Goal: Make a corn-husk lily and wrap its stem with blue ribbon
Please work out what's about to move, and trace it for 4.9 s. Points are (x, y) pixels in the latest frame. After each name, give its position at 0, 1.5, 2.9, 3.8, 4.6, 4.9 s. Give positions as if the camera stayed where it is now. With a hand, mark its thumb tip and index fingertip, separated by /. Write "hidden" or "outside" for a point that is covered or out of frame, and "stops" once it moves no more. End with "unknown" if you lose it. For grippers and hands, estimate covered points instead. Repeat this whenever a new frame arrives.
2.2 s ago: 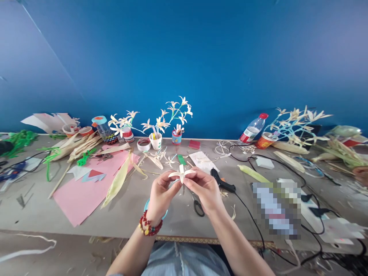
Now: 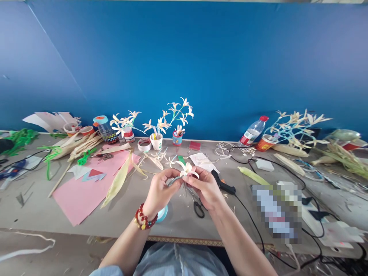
white corn-husk lily: (187, 171) (186, 174) (176, 166) (175, 166) (173, 165) (177, 169)
left hand: (183, 179)/(184, 181) (183, 179)/(182, 182) (179, 174)/(175, 177) (179, 172)/(174, 178) (179, 171)/(172, 177) (180, 177)/(178, 178)
right hand: (185, 178)/(191, 178) (182, 178)/(187, 177) (185, 179)/(184, 181) (186, 178)/(183, 180) (185, 179)/(178, 180) (186, 178)/(183, 177)

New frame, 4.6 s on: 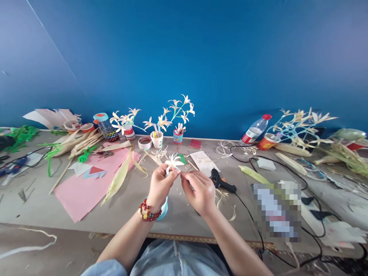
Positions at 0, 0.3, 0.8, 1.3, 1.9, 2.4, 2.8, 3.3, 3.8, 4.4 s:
white corn-husk lily: (173, 163) (177, 167) (184, 170) (184, 168) (183, 171) (185, 169) (186, 166) (185, 165) (178, 167) (176, 167)
left hand: (179, 170)/(172, 175) (181, 175)/(178, 177) (182, 179)/(180, 183) (180, 180)/(180, 182) (183, 178)/(178, 183) (185, 176)/(182, 179) (185, 175)/(183, 175) (183, 176)/(182, 176) (181, 173)/(177, 176) (180, 175)/(176, 177)
right hand: (186, 178)/(178, 178) (187, 177)/(183, 176) (185, 174)/(189, 179) (185, 172)/(189, 173) (187, 176)/(187, 173) (186, 174)/(190, 174) (186, 173)/(193, 172) (182, 173)/(191, 172) (183, 179)/(180, 177) (185, 179)/(183, 182)

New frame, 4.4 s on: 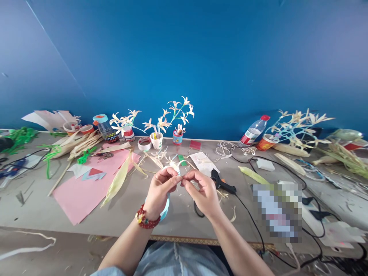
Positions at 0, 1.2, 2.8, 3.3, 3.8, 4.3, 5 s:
black hot glue gun: (221, 182) (221, 182) hidden (209, 194) (201, 195) (200, 195) (204, 194)

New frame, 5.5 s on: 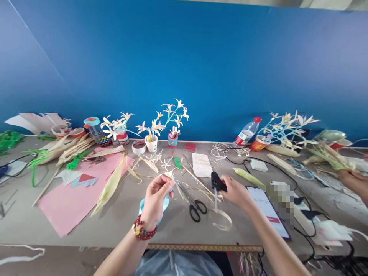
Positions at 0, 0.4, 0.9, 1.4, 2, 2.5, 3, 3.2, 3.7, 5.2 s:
white corn-husk lily: (171, 175) (174, 175) (179, 179) (181, 178) (183, 178) (182, 177) (183, 173) (182, 173) (183, 172) (186, 173)
left hand: (173, 181)/(170, 185) (178, 183)/(176, 186) (182, 186)/(180, 190) (185, 185)/(184, 190) (188, 186)/(183, 190) (181, 187)/(181, 188) (178, 185)/(179, 187) (178, 185)/(178, 187) (179, 186)/(179, 186) (184, 187)/(178, 186)
right hand: (224, 190)/(221, 184) (206, 186)/(203, 184) (185, 183)/(185, 187) (184, 183)/(189, 183) (185, 186)/(188, 185) (183, 184)/(187, 184) (182, 180)/(186, 180) (181, 179)/(186, 181) (182, 178)/(186, 179) (186, 180)/(186, 182)

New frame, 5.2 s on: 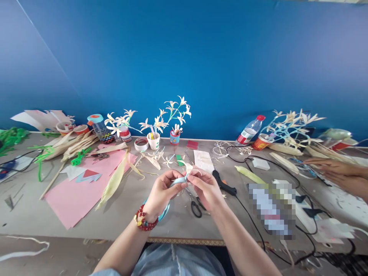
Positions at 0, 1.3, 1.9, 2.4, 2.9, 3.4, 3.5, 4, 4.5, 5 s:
white corn-husk lily: (189, 169) (185, 173) (185, 173) (183, 174) (180, 169) (179, 169) (179, 169) (173, 170) (173, 173) (171, 174)
left hand: (187, 183)/(181, 182) (180, 181)/(182, 183) (178, 183)/(178, 186) (180, 182)/(178, 186) (178, 179)/(178, 181) (180, 178)/(180, 180) stops
right hand: (189, 176)/(189, 178) (187, 176)/(189, 183) (183, 178)/(189, 183) (185, 177)/(191, 184) (185, 180)/(182, 178) (188, 180)/(186, 185) stops

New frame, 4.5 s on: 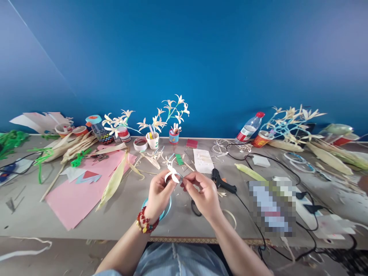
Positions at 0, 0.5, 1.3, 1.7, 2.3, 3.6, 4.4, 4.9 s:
white corn-husk lily: (172, 172) (170, 173) (171, 172) (170, 173) (180, 172) (183, 169) stops
right hand: (186, 180)/(185, 186) (185, 180)/(183, 185) (187, 180)/(185, 184) (186, 182)/(182, 183) (183, 175)/(186, 177) (184, 172)/(187, 173) stops

